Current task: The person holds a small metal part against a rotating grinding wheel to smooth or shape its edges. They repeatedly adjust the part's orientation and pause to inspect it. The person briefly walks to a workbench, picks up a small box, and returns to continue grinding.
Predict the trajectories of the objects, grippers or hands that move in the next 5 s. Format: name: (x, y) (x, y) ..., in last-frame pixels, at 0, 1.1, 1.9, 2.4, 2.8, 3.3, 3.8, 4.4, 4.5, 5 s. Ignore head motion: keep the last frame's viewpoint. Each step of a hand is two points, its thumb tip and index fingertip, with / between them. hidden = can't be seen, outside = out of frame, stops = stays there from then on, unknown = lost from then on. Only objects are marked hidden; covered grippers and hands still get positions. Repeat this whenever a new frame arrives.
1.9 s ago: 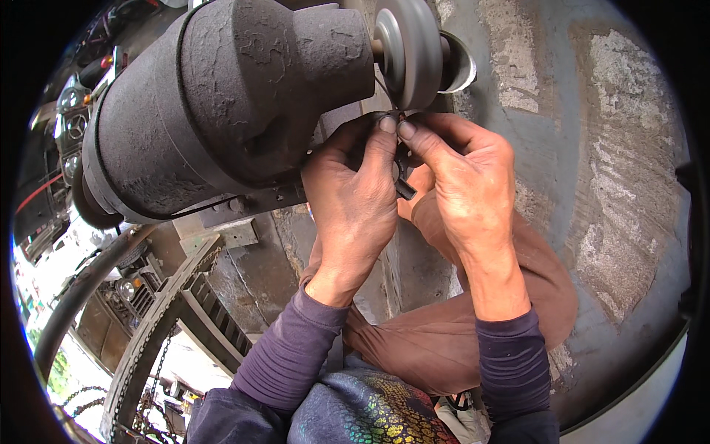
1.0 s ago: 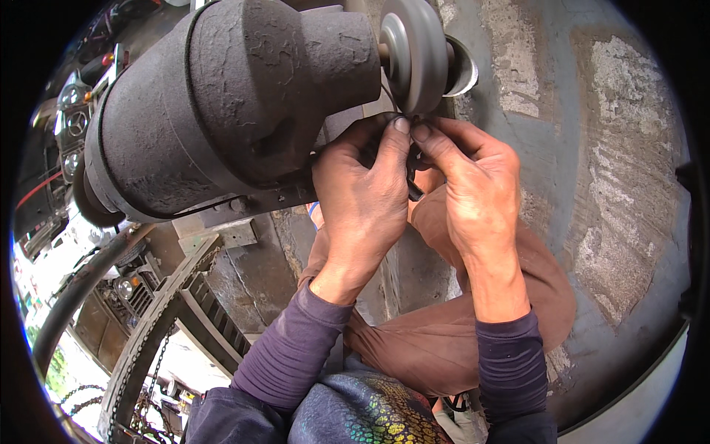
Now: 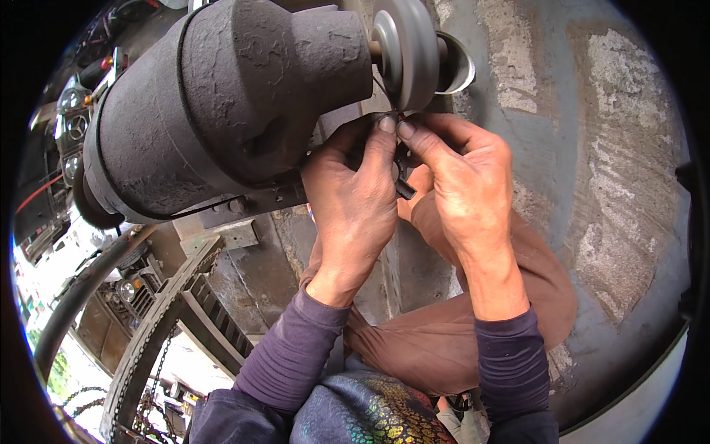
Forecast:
black ring-shaped brush holder: (402, 180) (350, 203) (364, 227) (355, 221) (347, 226) (348, 224) (354, 218) (368, 225) (373, 215) (396, 197)
small carbon brush with copper lead: (398, 118) (390, 186) (380, 215) (378, 211) (372, 213) (367, 214) (377, 210) (395, 179) (393, 165) (413, 141)
left hand: (389, 119)/(395, 126) (383, 180)/(379, 191) (345, 190)/(360, 163) (366, 214)/(364, 169) (345, 217)/(358, 165) (351, 223)/(357, 170) (354, 231)/(371, 172) (390, 183)/(385, 179) (388, 169)/(388, 170) (401, 144)/(406, 152)
right hand: (410, 127)/(402, 123) (407, 192)/(416, 184) (385, 225)/(391, 220) (384, 222)/(392, 224) (381, 225)/(389, 226) (378, 226)/(385, 226) (382, 222)/(389, 223) (399, 186)/(400, 190) (400, 177)/(402, 177) (417, 149)/(412, 145)

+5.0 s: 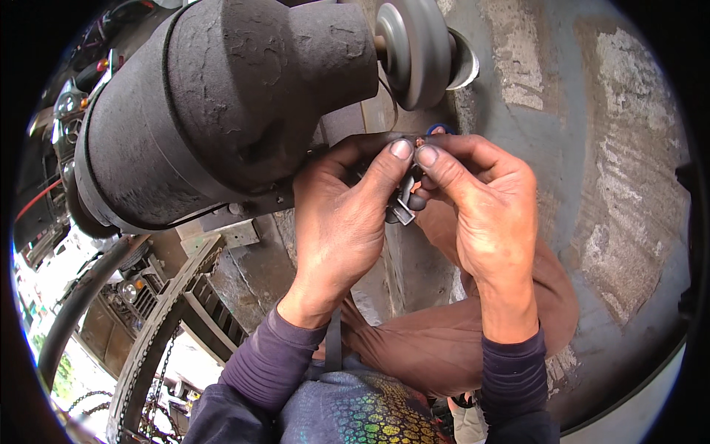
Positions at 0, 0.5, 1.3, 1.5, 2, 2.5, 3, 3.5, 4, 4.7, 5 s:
black ring-shaped brush holder: (402, 200) (410, 184) (413, 180) (413, 179) (413, 179) (410, 179) (403, 181) (404, 180) (408, 178) stops
small carbon brush with copper lead: (418, 141) (414, 122) (417, 119) (417, 118) (417, 119) (413, 118) (403, 118) (404, 117) (411, 118) stops
left hand: (406, 144)/(411, 152) (409, 127)/(418, 133) (405, 117)/(417, 130) (406, 116)/(418, 129) (405, 117)/(419, 128) (400, 116)/(414, 129) (391, 120)/(405, 130) (391, 121)/(404, 130) (398, 118)/(408, 127) stops
right hand: (423, 149)/(418, 144) (427, 131)/(423, 131) (429, 125)/(423, 124) (429, 125)/(424, 125) (428, 126)/(421, 122) (423, 126)/(418, 124) (413, 129)/(408, 127) (412, 129)/(408, 125) (419, 126)/(413, 124) (425, 130)/(418, 129) (426, 126)/(418, 124)

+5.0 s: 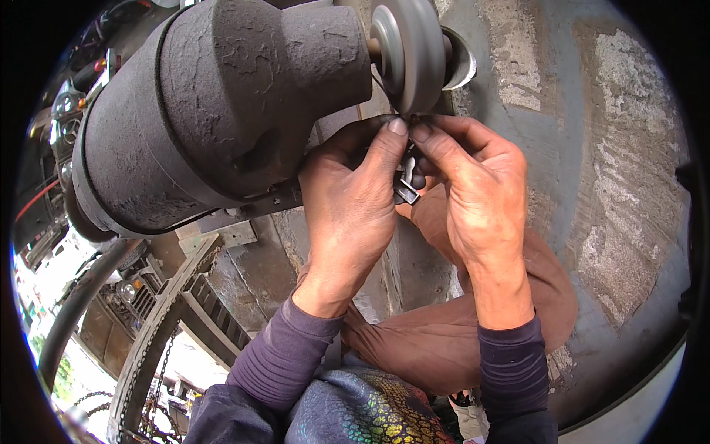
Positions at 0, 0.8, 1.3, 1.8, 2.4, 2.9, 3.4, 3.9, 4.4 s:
black ring-shaped brush holder: (406, 181) (398, 183) (404, 180) (391, 195) (359, 217) (359, 223) (356, 219) (364, 214) (373, 221)
small carbon brush with copper lead: (409, 120) (399, 120) (407, 120) (409, 137) (392, 176) (376, 210) (378, 208) hidden hidden
left hand: (397, 118)/(409, 128) (388, 123)/(401, 130) (398, 124)/(403, 125) (388, 137)/(408, 144) (333, 162)/(360, 164) (342, 194)/(348, 153) (368, 222)/(358, 164) (378, 226)/(375, 172) (376, 224)/(357, 153)
right hand: (421, 129)/(414, 127) (409, 129)/(403, 127) (418, 128)/(411, 126) (425, 144)/(422, 142) (402, 212)/(398, 205) (384, 220)/(388, 215) (389, 220)/(396, 215) (395, 219)/(393, 185) (393, 219)/(398, 188)

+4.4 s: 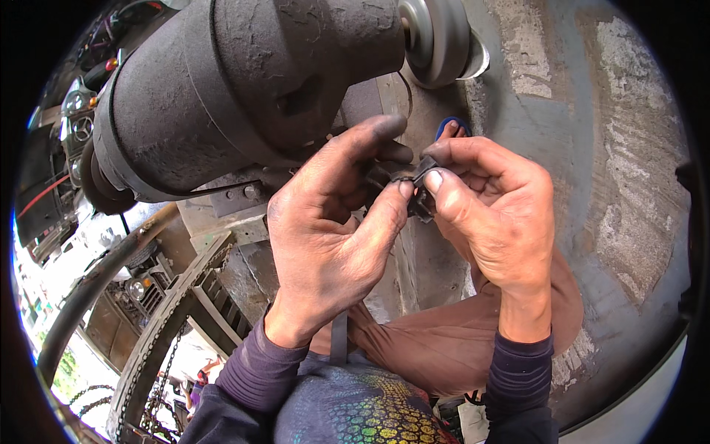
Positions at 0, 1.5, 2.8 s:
black ring-shaped brush holder: (404, 185) (395, 198) (394, 208)
left hand: (406, 189)/(388, 118) (392, 158)/(409, 158) (388, 164)/(403, 161)
right hand: (425, 180)/(426, 157) (439, 188)/(429, 174) (439, 186)/(440, 173)

